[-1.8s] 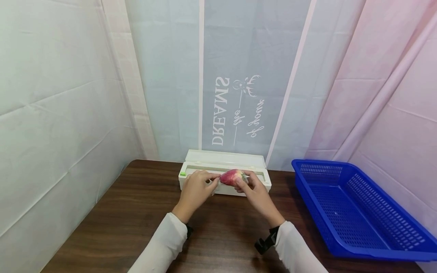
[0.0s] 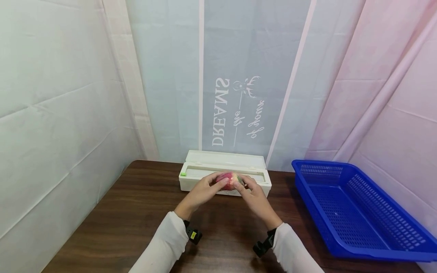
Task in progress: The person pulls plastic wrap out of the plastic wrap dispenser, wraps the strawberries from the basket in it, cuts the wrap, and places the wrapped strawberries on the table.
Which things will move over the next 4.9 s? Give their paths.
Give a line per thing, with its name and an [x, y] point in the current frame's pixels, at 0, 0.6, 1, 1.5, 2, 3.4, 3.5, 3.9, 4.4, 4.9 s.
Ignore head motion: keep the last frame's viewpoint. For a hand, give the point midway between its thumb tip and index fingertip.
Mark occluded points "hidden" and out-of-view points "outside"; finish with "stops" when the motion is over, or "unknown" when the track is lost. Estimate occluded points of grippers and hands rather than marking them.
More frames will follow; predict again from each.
right hand: [237, 179] [237, 177] [234, 182] [234, 184] [238, 175] [238, 188] [238, 188] [238, 185] [238, 183] [240, 187]

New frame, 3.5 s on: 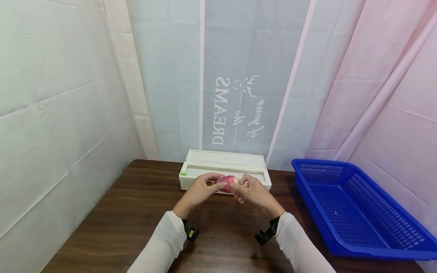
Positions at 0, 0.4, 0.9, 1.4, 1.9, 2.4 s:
strawberry in clear plastic wrap: [229, 184] [227, 182] [227, 182] [228, 184] [229, 189] [229, 201]
left hand: [229, 183] [227, 180] [226, 180] [226, 184] [226, 192] [225, 205]
right hand: [238, 187] [238, 184] [238, 182] [240, 186] [239, 192] [237, 203]

